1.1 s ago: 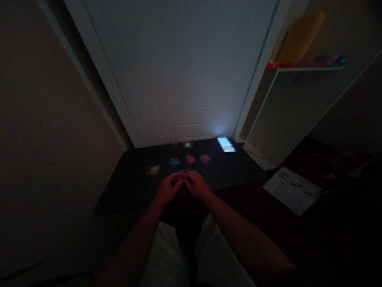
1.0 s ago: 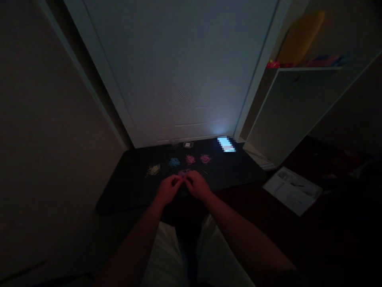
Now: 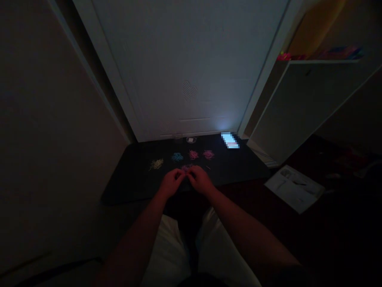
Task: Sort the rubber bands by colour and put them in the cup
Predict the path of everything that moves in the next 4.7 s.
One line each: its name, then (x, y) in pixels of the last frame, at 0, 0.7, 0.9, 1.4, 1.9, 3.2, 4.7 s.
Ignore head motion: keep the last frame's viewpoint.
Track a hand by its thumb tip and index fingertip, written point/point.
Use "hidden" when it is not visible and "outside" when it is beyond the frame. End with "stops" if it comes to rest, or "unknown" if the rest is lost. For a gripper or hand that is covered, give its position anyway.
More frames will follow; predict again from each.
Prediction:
yellow rubber band: hidden hidden hidden hidden (180, 171) (163, 162) hidden
left hand: (186, 175)/(185, 176) (184, 174)/(184, 175) (185, 173)/(184, 175) (185, 175)/(185, 176) (180, 172)/(180, 173) (162, 163)/(161, 163) (157, 162)/(157, 155)
right hand: (188, 175)/(187, 176) (192, 170)/(191, 172) (194, 169)/(193, 170) (187, 177)/(185, 176) (197, 167)/(196, 168) (201, 164)/(200, 171) (207, 162)/(204, 166)

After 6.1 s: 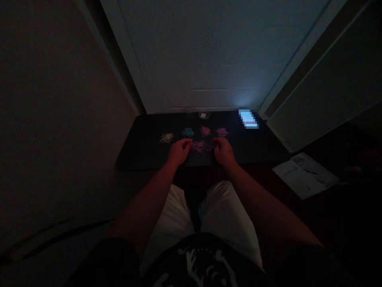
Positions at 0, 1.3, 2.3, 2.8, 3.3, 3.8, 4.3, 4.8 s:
left hand: (191, 144)/(193, 141) (189, 149)/(193, 143) (196, 150)/(198, 145) (195, 149)/(195, 147) (196, 150)/(196, 149) (194, 147)/(194, 147) (189, 144)/(191, 144) (188, 145)/(191, 144)
right hand: (217, 145)/(210, 142) (211, 149)/(209, 150) (199, 147)/(198, 148) (201, 146)/(200, 147) (199, 149)/(198, 149) (214, 143)/(208, 141) (201, 152)/(201, 151) (203, 148)/(202, 148)

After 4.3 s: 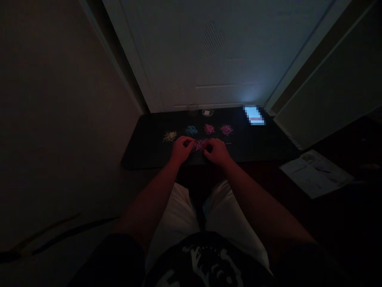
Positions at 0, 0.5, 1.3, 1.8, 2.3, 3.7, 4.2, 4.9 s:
left hand: (193, 143)/(195, 142) (192, 144)/(195, 142) (194, 145)/(195, 144) (197, 146)/(197, 146) (199, 146)/(197, 147) (199, 146)/(197, 147) (201, 149)/(200, 149) (197, 145)/(195, 146)

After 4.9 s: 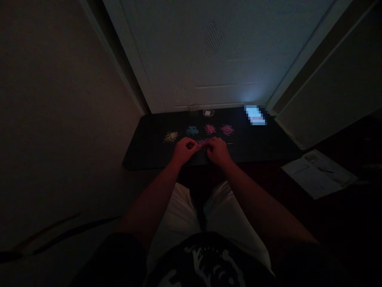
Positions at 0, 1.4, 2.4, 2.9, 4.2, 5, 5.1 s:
right hand: (208, 148)/(203, 147) (205, 150)/(202, 149) (204, 149)/(203, 148) (202, 150)/(200, 146) (200, 150)/(200, 151) (204, 148)/(202, 149) (205, 147)/(203, 149)

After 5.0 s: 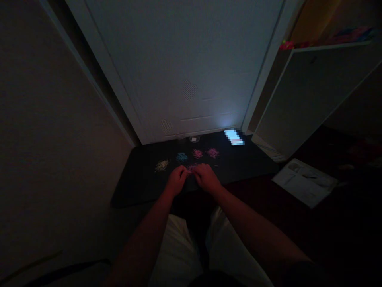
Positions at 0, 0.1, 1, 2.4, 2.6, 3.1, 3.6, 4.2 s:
tangled bunch of pink and purple rubber bands: (191, 169) (191, 170) (192, 171) (182, 178) stops
left hand: (187, 171)/(186, 175) (186, 170)/(186, 175) (187, 170)/(187, 174) (181, 165)/(181, 170) (182, 165)/(182, 170) (185, 167)/(185, 171) (189, 170)/(188, 171) (190, 170)/(191, 174)
right hand: (194, 173)/(193, 175) (195, 173)/(194, 175) (195, 173)/(194, 174) (192, 173)/(191, 173) (194, 171)/(193, 172) (200, 166)/(199, 166) (199, 167)/(197, 166) (192, 168)/(191, 170)

